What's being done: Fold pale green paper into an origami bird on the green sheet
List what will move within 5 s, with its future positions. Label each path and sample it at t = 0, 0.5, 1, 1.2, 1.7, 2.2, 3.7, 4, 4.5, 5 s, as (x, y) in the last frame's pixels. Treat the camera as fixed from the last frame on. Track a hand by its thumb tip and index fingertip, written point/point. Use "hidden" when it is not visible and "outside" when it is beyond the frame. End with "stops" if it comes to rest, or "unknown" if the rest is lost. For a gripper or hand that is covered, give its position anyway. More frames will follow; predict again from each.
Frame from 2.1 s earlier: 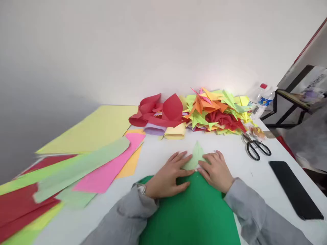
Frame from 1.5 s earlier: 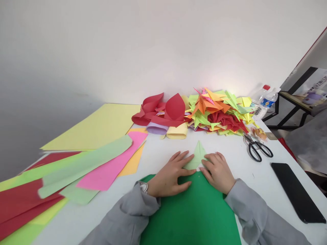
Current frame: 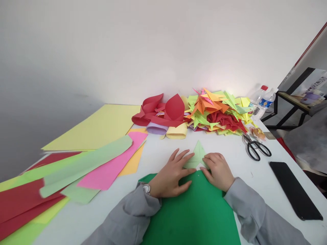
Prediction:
pale green origami bird: (198, 157) (196, 155) (194, 157) (193, 158) (192, 157) (191, 158) (196, 161) stops
left hand: (191, 182)/(197, 172) (195, 169)/(199, 165) (196, 170)/(199, 170) (195, 170)/(198, 173) (195, 169)/(197, 171) (192, 168)/(196, 168) (191, 167)/(194, 168) (195, 170)/(198, 169) (196, 177)/(201, 175) (196, 178)/(198, 180)
right hand: (201, 167)/(201, 161) (203, 165)/(199, 166) (200, 171)/(195, 171) (200, 171)/(196, 174) (199, 171)/(196, 173) (204, 165)/(200, 166) (201, 169)/(199, 164) (202, 170)/(198, 169) (203, 172)/(198, 172) (204, 168)/(199, 167)

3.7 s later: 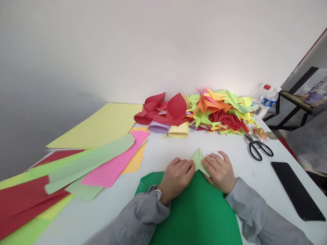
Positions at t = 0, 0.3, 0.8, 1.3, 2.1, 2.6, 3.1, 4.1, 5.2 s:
pale green origami bird: (198, 160) (200, 159) (200, 159) (199, 159) (212, 154) (203, 174) (203, 173) (200, 173) (201, 169)
left hand: (193, 166)/(196, 167) (197, 169)/(200, 168) (198, 176)/(203, 174) (198, 177)/(200, 179) (191, 161)/(187, 151) (202, 175)/(202, 178) (204, 174)/(202, 173) (190, 152)/(191, 164) (200, 165)/(196, 178)
right hand: (203, 168)/(201, 163) (204, 169)/(199, 168) (205, 171)/(199, 171) (206, 167)/(200, 166) (215, 158)/(214, 164) (204, 168)/(207, 176) (205, 165)/(210, 175) (203, 168)/(207, 181) (200, 171)/(201, 167)

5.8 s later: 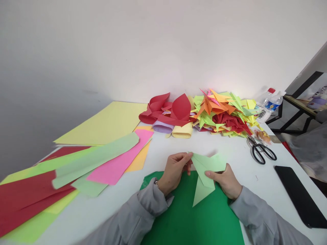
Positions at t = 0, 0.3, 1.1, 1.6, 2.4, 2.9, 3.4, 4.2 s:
pale green origami bird: (205, 172) (205, 171) (201, 178) (201, 177) (200, 178) (200, 175) (200, 175) (196, 176)
left hand: (194, 153)/(192, 164) (193, 151)/(192, 157) (203, 167)/(203, 170) (205, 171)/(204, 170) (204, 167)/(202, 170) (193, 152)/(193, 161) (207, 176)/(206, 169) (205, 169)/(199, 174)
right hand: (206, 173)/(205, 165) (205, 173)/(204, 168) (205, 172)/(208, 181) (206, 172)/(207, 177) (205, 170)/(207, 175) (209, 166)/(206, 169) (208, 167)/(206, 170) (221, 153)/(212, 158)

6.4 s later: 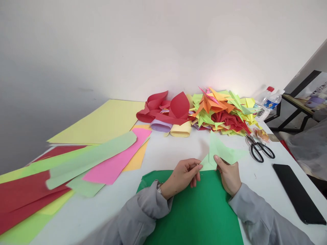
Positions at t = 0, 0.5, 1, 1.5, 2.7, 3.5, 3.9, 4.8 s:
pale green origami bird: (216, 152) (217, 151) (203, 171) (201, 171) (203, 158) (201, 159) (201, 158) (210, 152)
left hand: (205, 166)/(204, 170) (197, 154)/(199, 156) (204, 175)/(207, 166) (204, 173)/(207, 168) (193, 158)/(192, 153) (201, 177)/(205, 171) (199, 170)/(203, 170) (177, 150)/(181, 143)
right hand: (215, 157)/(217, 158) (217, 153)/(219, 152) (207, 171)/(201, 162) (211, 163)/(213, 157) (213, 160)/(213, 158) (215, 161)/(214, 154) (209, 168)/(205, 168) (219, 163)/(211, 157)

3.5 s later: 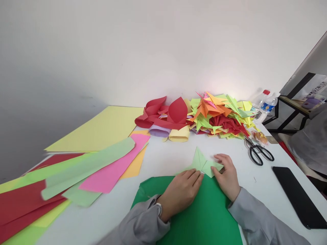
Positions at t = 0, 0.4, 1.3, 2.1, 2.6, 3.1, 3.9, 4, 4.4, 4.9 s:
pale green origami bird: (200, 164) (199, 163) (209, 156) (202, 165) (200, 160) (200, 160) (202, 163) (201, 162) (202, 169) (202, 169)
left hand: (200, 183)/(204, 176) (198, 175)/(202, 175) (175, 155)/(179, 149) (203, 173)/(205, 159) (192, 166)/(195, 155) (192, 167)/(196, 153) (194, 169)/(201, 160) (193, 169)/(200, 158) (193, 172)/(200, 171) (200, 178)/(203, 168)
right hand: (214, 166)/(213, 158) (208, 173)/(204, 172) (218, 167)/(210, 162) (212, 169)/(210, 167) (212, 166)/(220, 151) (212, 169)/(207, 161) (212, 168)/(207, 159) (212, 168)/(206, 161) (216, 171)/(208, 175) (204, 177)/(201, 166)

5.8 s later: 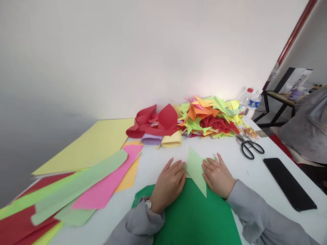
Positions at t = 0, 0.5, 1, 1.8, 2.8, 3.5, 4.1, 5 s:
pale green origami bird: (195, 168) (196, 169) (195, 172) (198, 183) (201, 176) (194, 175) (194, 184) (195, 191)
left hand: (184, 173)/(189, 171) (186, 178)/(194, 175) (185, 174)/(193, 168) (192, 178)/(198, 170) (178, 169)/(187, 158) (189, 170)/(193, 162) (192, 174)/(194, 166) (196, 176)/(196, 169)
right hand: (203, 174)/(199, 167) (206, 174)/(198, 165) (205, 172)/(197, 162) (202, 174)/(195, 169) (210, 167)/(202, 162) (209, 174)/(197, 163) (199, 183)/(192, 179) (199, 177)/(192, 175)

